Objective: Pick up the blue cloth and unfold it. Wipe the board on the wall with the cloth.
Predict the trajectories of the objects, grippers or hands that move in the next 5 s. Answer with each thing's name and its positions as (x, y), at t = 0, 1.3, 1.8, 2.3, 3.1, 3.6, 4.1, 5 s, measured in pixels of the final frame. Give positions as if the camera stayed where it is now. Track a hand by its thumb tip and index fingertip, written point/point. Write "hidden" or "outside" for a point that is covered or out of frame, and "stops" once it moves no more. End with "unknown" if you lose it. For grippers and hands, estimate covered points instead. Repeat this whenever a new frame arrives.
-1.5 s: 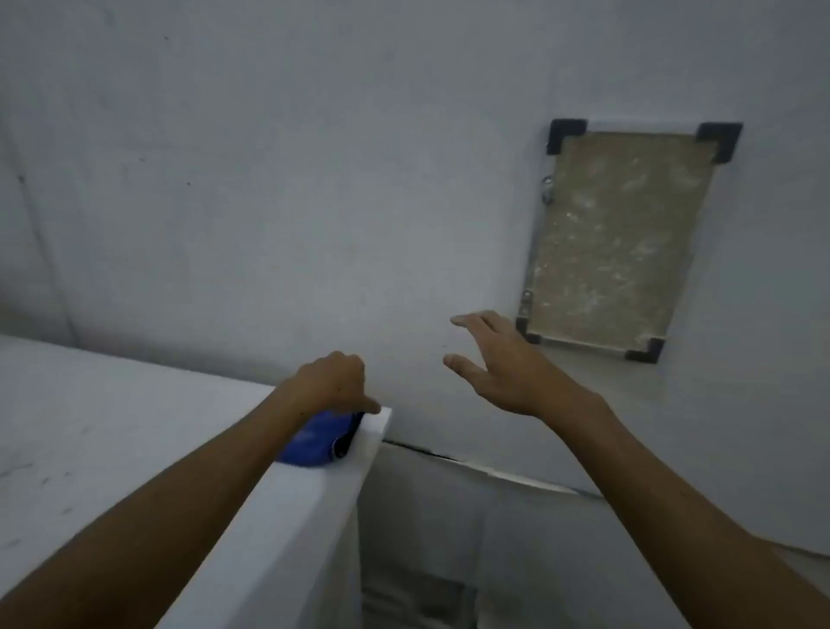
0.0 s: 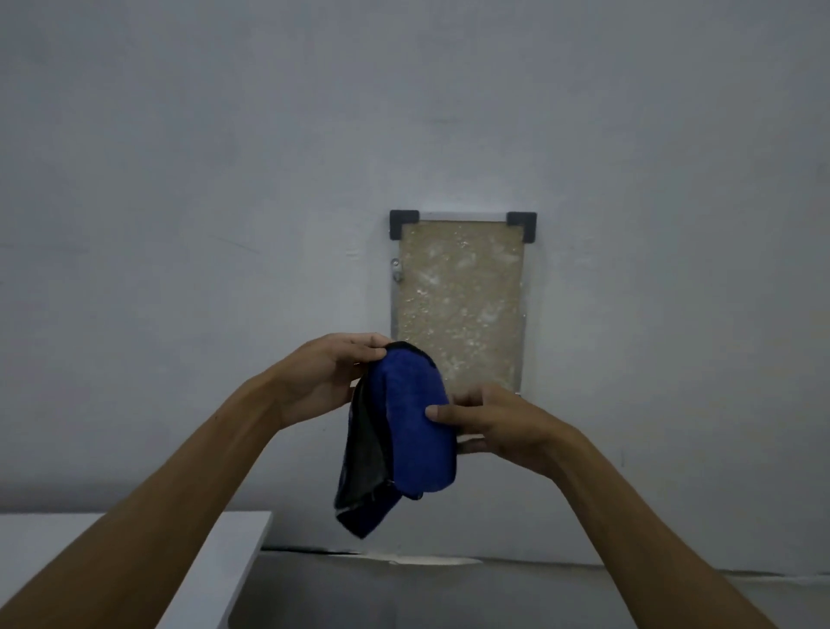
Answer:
blue cloth: (399, 434) (494, 386) (513, 384) (562, 313) (541, 327) (531, 320) (523, 313) (501, 319)
left hand: (385, 356)/(403, 359) (489, 299)/(495, 294) (504, 307)/(509, 299) (439, 216)/(441, 199) (437, 223)/(442, 194) (436, 211)/(441, 198) (436, 210)/(444, 197) (419, 236)/(437, 201)
right hand: (426, 406)/(418, 412) (492, 285)/(496, 282) (505, 282)/(514, 266) (522, 224)/(520, 211) (508, 251)/(505, 239) (503, 232)/(500, 224) (502, 221)/(498, 215) (481, 224)/(478, 219)

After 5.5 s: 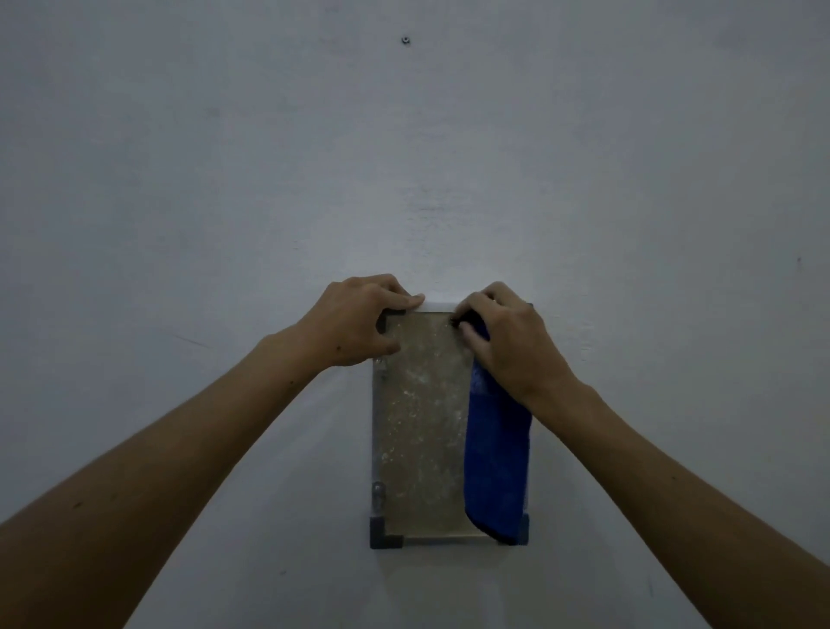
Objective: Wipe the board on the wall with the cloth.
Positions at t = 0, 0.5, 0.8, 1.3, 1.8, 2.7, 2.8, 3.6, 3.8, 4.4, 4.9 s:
blue cloth: (497, 431) (486, 434) (474, 432) (443, 444) (427, 445) (418, 467) (429, 440) (404, 466) (405, 461) (410, 451) (409, 464)
left hand: (402, 336)/(424, 289) (401, 329)/(424, 290) (381, 312)/(401, 290) (377, 314)/(386, 292) (379, 315)/(387, 292) (378, 330)/(388, 294) (380, 329)/(389, 295) (384, 356)/(391, 295) stops
right hand: (464, 322)/(461, 314) (448, 325)/(447, 318) (442, 318)/(442, 311) (411, 333)/(410, 328) (391, 333)/(392, 326) (386, 355)/(386, 349) (396, 324)/(398, 319) (389, 349)/(390, 341) (411, 333)/(413, 330) (394, 329)/(391, 326) (422, 345)/(427, 341)

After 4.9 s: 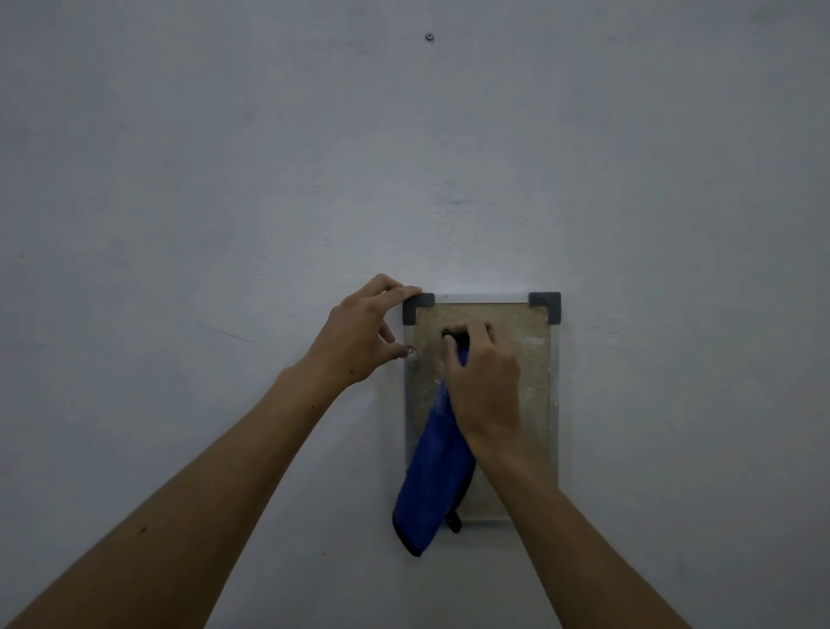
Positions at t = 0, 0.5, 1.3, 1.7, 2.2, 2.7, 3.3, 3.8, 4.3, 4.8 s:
blue cloth: (442, 449) (431, 456) (453, 452) (438, 445) (446, 448) (457, 444) (468, 447) (483, 445) (497, 448) (508, 449)
left hand: (413, 351)/(419, 288) (418, 351)/(417, 288) (414, 350)/(418, 285) (417, 347)/(418, 284) (419, 350)/(417, 289) (418, 353)/(415, 294) (417, 351)/(430, 286) (419, 352)/(430, 294) (419, 351)/(431, 289) (420, 351)/(436, 287)
right hand: (452, 334)/(455, 331) (430, 342)/(433, 341) (455, 335)/(460, 331) (423, 331)/(426, 327) (450, 335)/(454, 336) (471, 330)/(475, 332) (471, 333)/(475, 337) (498, 330)/(500, 335) (502, 332)/(505, 338) (520, 339)/(522, 343)

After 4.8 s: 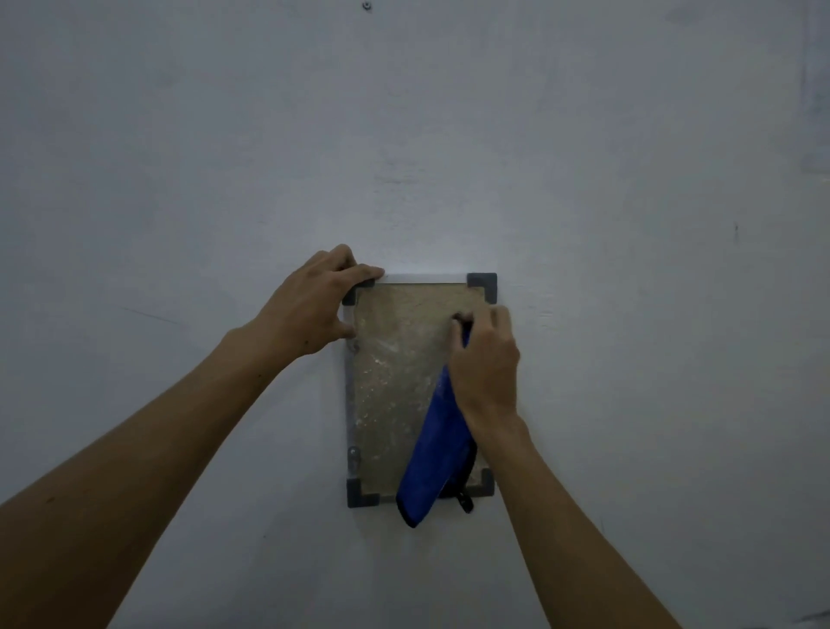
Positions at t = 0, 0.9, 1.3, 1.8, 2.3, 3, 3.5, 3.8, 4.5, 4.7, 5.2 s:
blue cloth: (445, 424) (498, 427) (505, 419) (499, 397) (485, 427) (465, 419) (445, 427) (434, 420) (396, 431) (401, 418) (379, 443)
right hand: (458, 318)/(460, 322) (468, 330)/(474, 329) (475, 320)/(478, 318) (479, 291)/(482, 290) (447, 337)/(447, 332) (426, 325)/(425, 321) (409, 326)/(409, 321) (400, 321)/(400, 314) (361, 335)/(360, 329) (362, 312)/(363, 307) (355, 336)/(354, 332)

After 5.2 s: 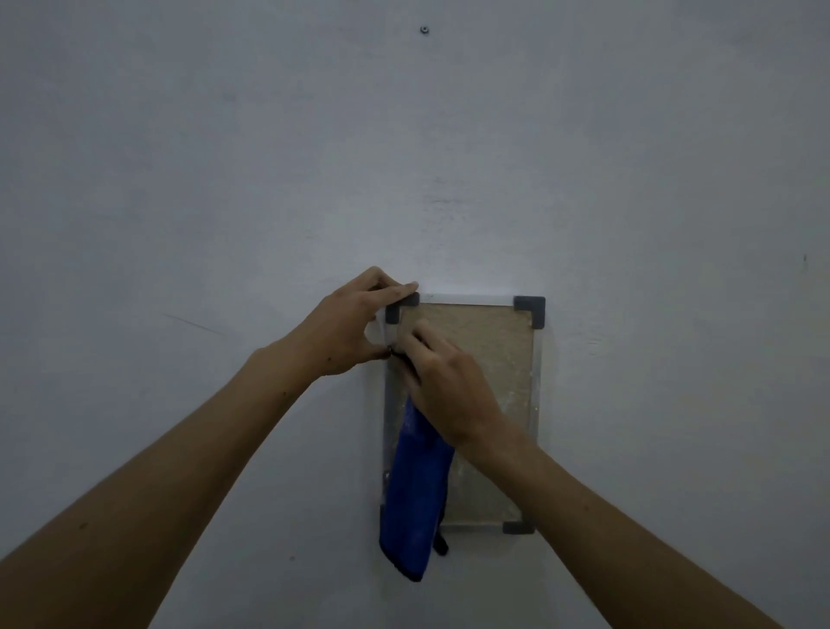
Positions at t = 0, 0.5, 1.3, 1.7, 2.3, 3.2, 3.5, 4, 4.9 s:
blue cloth: (420, 469) (434, 430) (404, 471) (420, 474) (436, 466) (466, 473) (482, 477) (524, 455) (557, 482)
right hand: (400, 356)/(398, 351) (410, 314)/(411, 311) (405, 355)/(410, 352) (411, 359)/(416, 359) (459, 349)/(465, 353) (471, 356)/(477, 357) (469, 363)/(476, 364) (539, 343)/(545, 344) (523, 377)/(530, 373)

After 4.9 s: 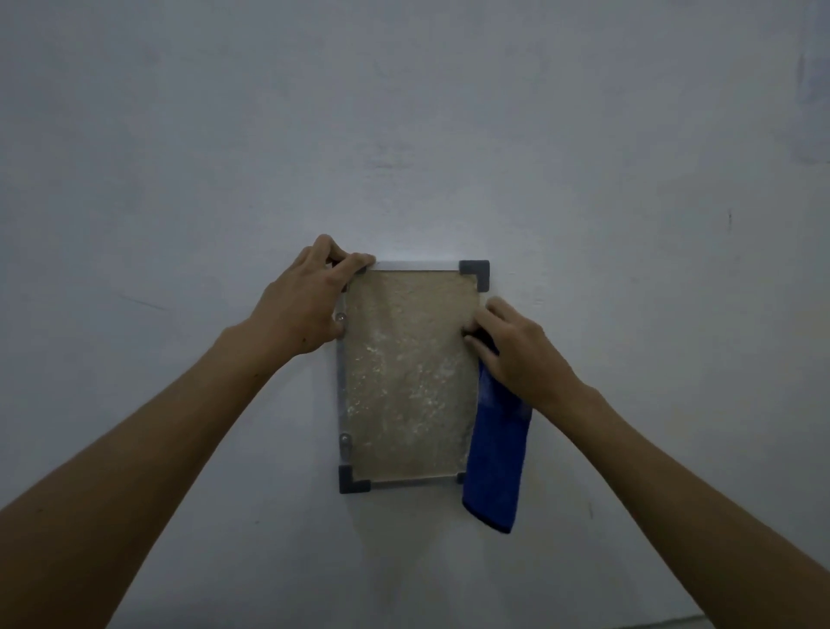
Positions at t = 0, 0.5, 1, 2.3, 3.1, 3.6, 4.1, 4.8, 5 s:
blue cloth: (498, 432) (504, 428) (502, 407) (454, 432) (442, 410) (414, 436) (390, 425) (360, 433) (370, 411)
right hand: (467, 338)/(474, 334) (468, 337)/(473, 333) (462, 312)/(468, 308) (419, 335)/(420, 333) (407, 309)/(409, 306) (377, 344)/(375, 337) (390, 316)/(396, 313) (350, 327)/(355, 319) (355, 301)/(356, 290)

